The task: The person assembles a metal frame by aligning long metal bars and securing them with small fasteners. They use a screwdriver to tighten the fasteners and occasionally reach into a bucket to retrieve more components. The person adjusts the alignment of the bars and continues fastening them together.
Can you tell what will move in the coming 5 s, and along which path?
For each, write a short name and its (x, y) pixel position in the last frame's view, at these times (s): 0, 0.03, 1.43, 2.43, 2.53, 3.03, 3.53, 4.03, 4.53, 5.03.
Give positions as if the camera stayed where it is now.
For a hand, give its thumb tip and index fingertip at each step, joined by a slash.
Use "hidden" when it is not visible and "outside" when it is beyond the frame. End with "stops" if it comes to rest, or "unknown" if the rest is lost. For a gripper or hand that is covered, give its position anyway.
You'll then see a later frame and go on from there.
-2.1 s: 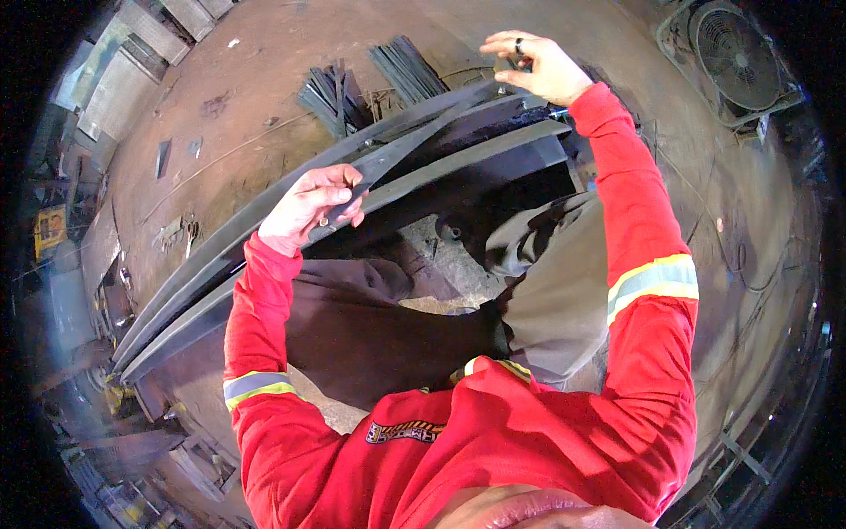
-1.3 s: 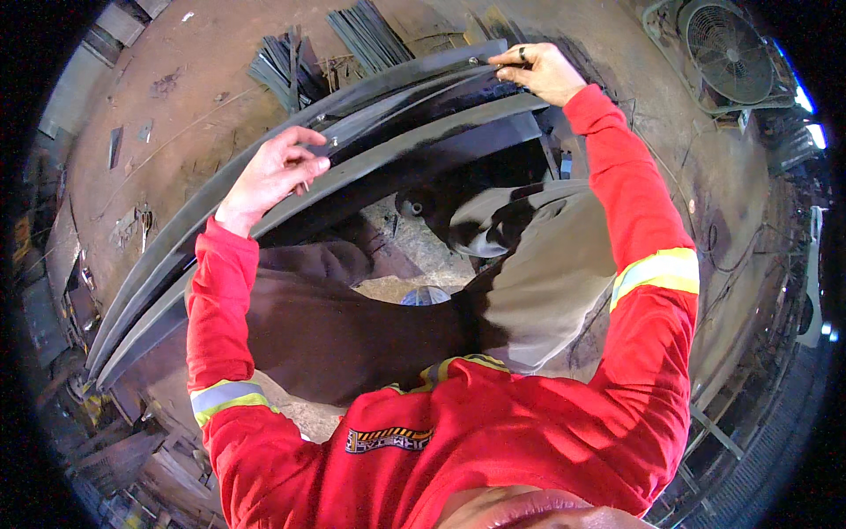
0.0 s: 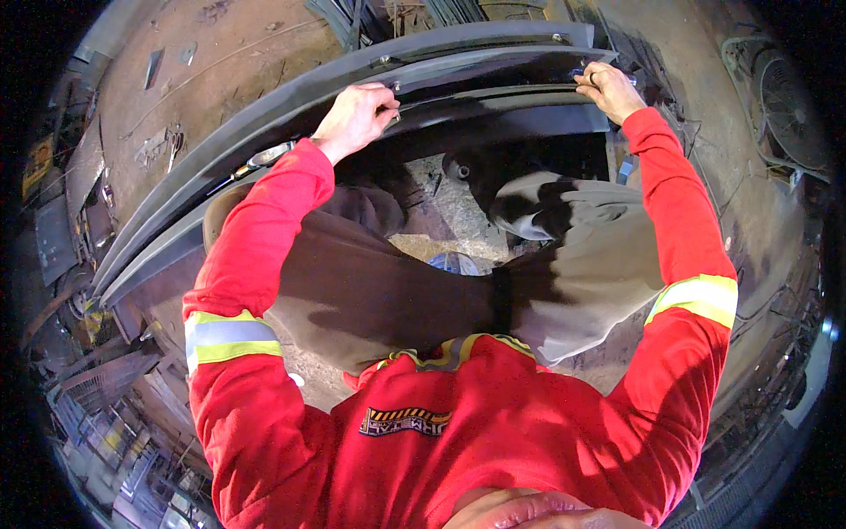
short flat dark metal strip: (486, 90) (487, 90) (490, 94) (482, 55) (482, 55) (474, 59) (464, 46) (460, 46) (428, 52) (426, 55)
left hand: (394, 111)/(391, 106) (394, 112)/(391, 106) (388, 141)/(394, 116) (373, 136)/(393, 61) (374, 138)/(392, 62) (371, 134)/(392, 61) (367, 79)/(364, 55) (351, 67)/(320, 76) (354, 65)/(334, 73) (387, 70)/(382, 72)
right hand: (581, 88)/(593, 88) (581, 88)/(592, 88) (586, 105)/(577, 85) (589, 106)/(584, 83) (586, 104)/(572, 64) (594, 100)/(557, 36) (586, 82)/(546, 22) (572, 82)/(556, 31) (479, 23)/(502, 30) (445, 45)/(462, 41)

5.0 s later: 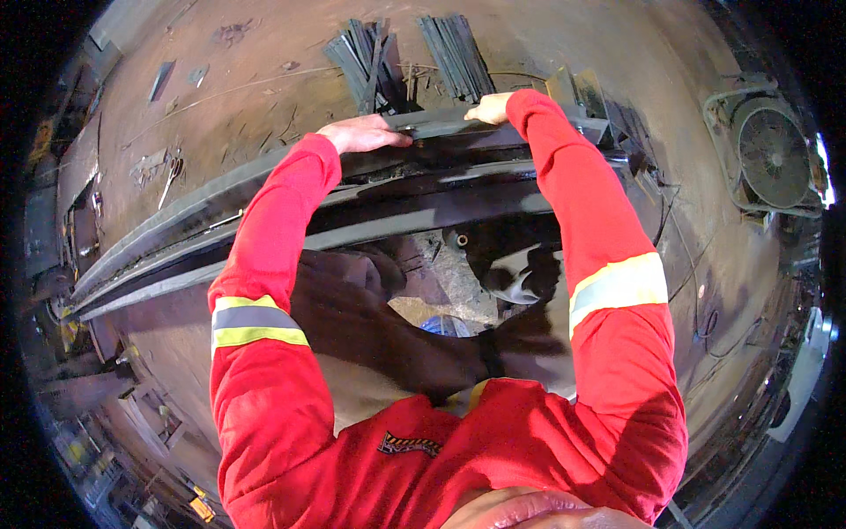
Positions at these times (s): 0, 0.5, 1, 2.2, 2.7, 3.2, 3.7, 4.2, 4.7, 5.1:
short flat dark metal strip: (443, 128) (442, 132) (395, 143) (400, 146) (397, 141) (400, 134) (391, 79) (710, 74) (614, 300) (583, 295)
screwdriver with teal and white handle: (238, 216) (238, 216) (238, 216) (238, 216) (238, 216) (238, 216) (238, 216) (252, 169) (283, 95) (672, 224)
left hand: (410, 143)/(401, 141) (397, 149)/(376, 146) (331, 149)/(308, 151) (307, 160)/(309, 161) (308, 154)/(305, 155) (299, 119)/(301, 108) (284, 151)/(287, 155) (295, 177)/(303, 172) (293, 101)/(299, 89) (705, 213)/(676, 217)
right hand: (461, 120)/(474, 115) (463, 118)/(481, 121) (460, 118)/(481, 121) (464, 117)/(483, 125) (445, 117)/(472, 126) (432, 117)/(449, 117) (402, 70)/(392, 68) (700, 77)/(696, 53) (610, 294)/(625, 280) (572, 301)/(592, 284)

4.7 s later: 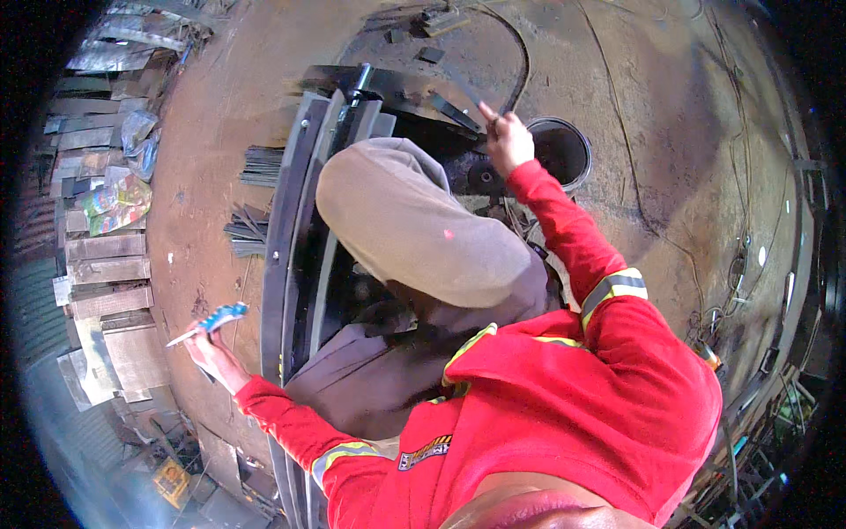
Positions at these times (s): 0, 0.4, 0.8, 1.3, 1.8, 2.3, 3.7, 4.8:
short flat dark metal strip: (496, 122) (495, 147) (488, 150) (487, 153) (487, 154) (498, 148) (501, 139) (498, 58)
screwdriver with teal and white handle: (211, 323) (334, 79) (464, 52) (457, 59) (455, 67) (394, 66) (432, 47) hidden
left hand: (206, 326)/(203, 320) (280, 71)/(301, 95) (462, 36)/(452, 65) (455, 50)/(448, 74) (461, 61)/(456, 84) (363, 58)/(367, 82) (426, 40)/(424, 66) (267, 330)/(265, 326)
right hand: (485, 125)/(475, 102) (495, 163)/(488, 132) (492, 175)/(487, 140) (488, 179)/(485, 141) (487, 175)/(485, 138) (495, 147)/(494, 133) (504, 155)/(499, 126) outside

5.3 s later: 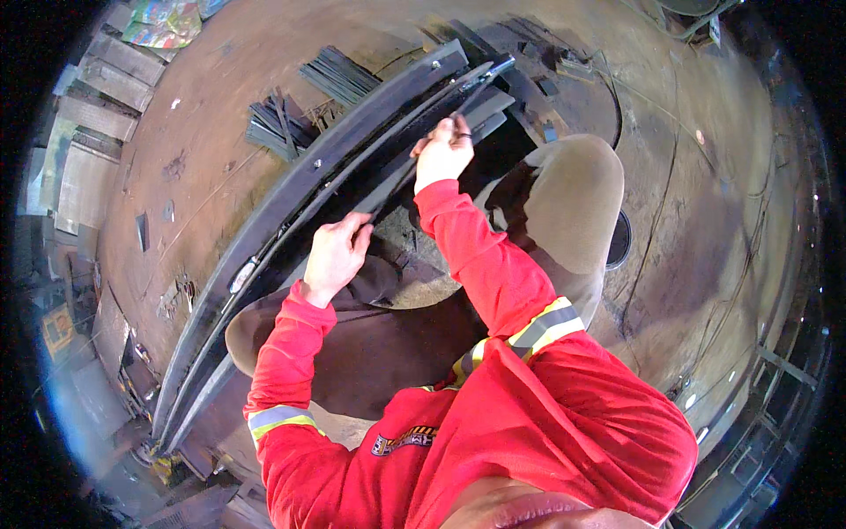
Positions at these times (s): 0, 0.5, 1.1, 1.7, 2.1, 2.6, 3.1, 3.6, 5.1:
short flat dark metal strip: (416, 161) (405, 156) (394, 162) (381, 170) (374, 175) (368, 172) (357, 180) (346, 192) (364, 162)
left hand: (369, 227)/(369, 217) (354, 216)/(351, 216) (348, 209)/(342, 212) (335, 206)/(332, 208) (335, 204)/(332, 205) (328, 200)/(326, 182) (330, 200)/(325, 187) (333, 201)/(325, 194) (330, 195)/(325, 183)
right hand: (446, 119)/(450, 110) (419, 132)/(430, 123) (414, 129)/(423, 119) (401, 136)/(427, 113) (386, 148)/(395, 130) (383, 151)/(397, 140) (377, 167)/(388, 154) (363, 183)/(370, 174) (386, 150)/(383, 123)

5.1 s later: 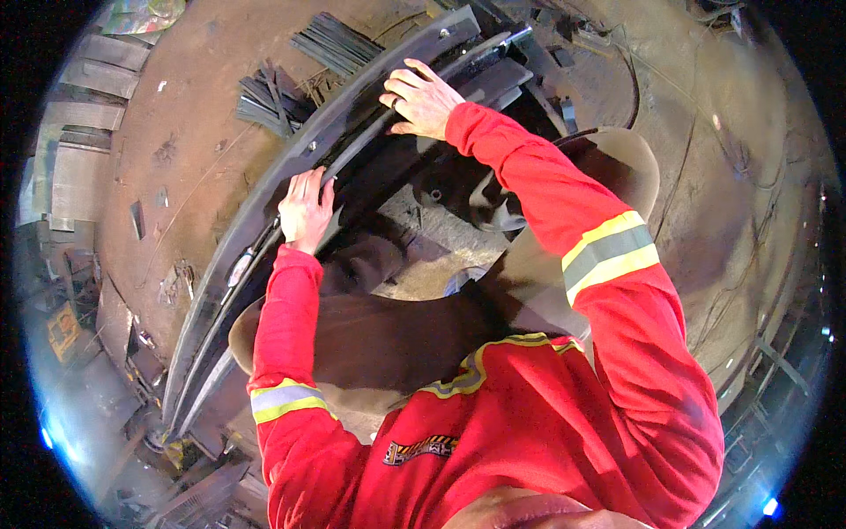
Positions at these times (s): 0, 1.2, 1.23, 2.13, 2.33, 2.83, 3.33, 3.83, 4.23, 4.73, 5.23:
short flat dark metal strip: (364, 143) (342, 144) (341, 144) hidden hidden hidden hidden hidden hidden hidden hidden
left hand: (328, 180)/(321, 168) (317, 180)/(303, 128) (315, 181)/(301, 129) (315, 176)/(299, 125) (397, 83)/(373, 58) (426, 42)/(416, 31) (420, 48)/(412, 40) (425, 47)/(415, 35) (420, 45)/(413, 35) (414, 43)/(408, 32) (412, 42)/(405, 30)
right hand: (388, 130)/(384, 99) (392, 119)/(351, 77) (389, 119)/(347, 77) (619, 225)/(619, 200) (646, 220)/(645, 213) (580, 217)/(583, 212) (576, 208)/(580, 206) (576, 212)/(579, 213) stops

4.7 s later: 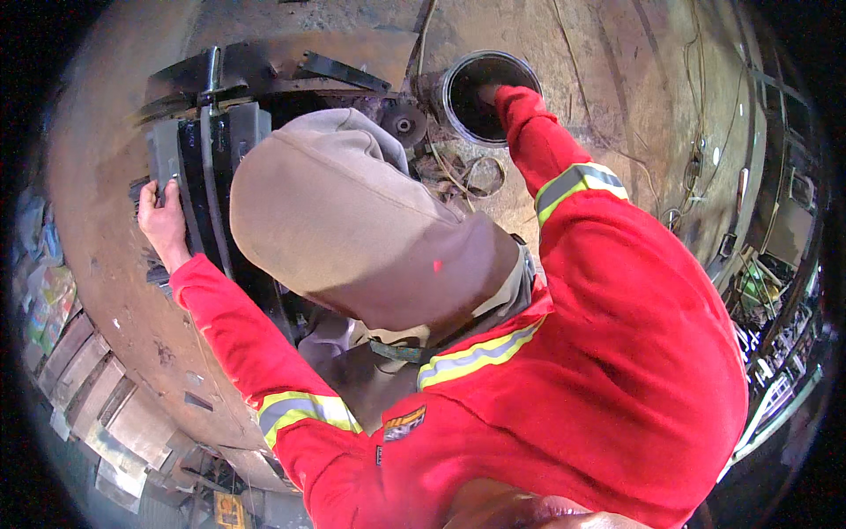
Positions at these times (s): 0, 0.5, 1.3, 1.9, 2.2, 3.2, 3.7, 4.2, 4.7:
right hand: (474, 92)/(478, 90) (470, 94)/(474, 92) (471, 92)/(475, 91) (480, 122)/(488, 115) (479, 94)/(483, 92) (482, 94)/(474, 85) (485, 91)/(488, 98) (499, 116)/(501, 111) (485, 117)/(493, 116)

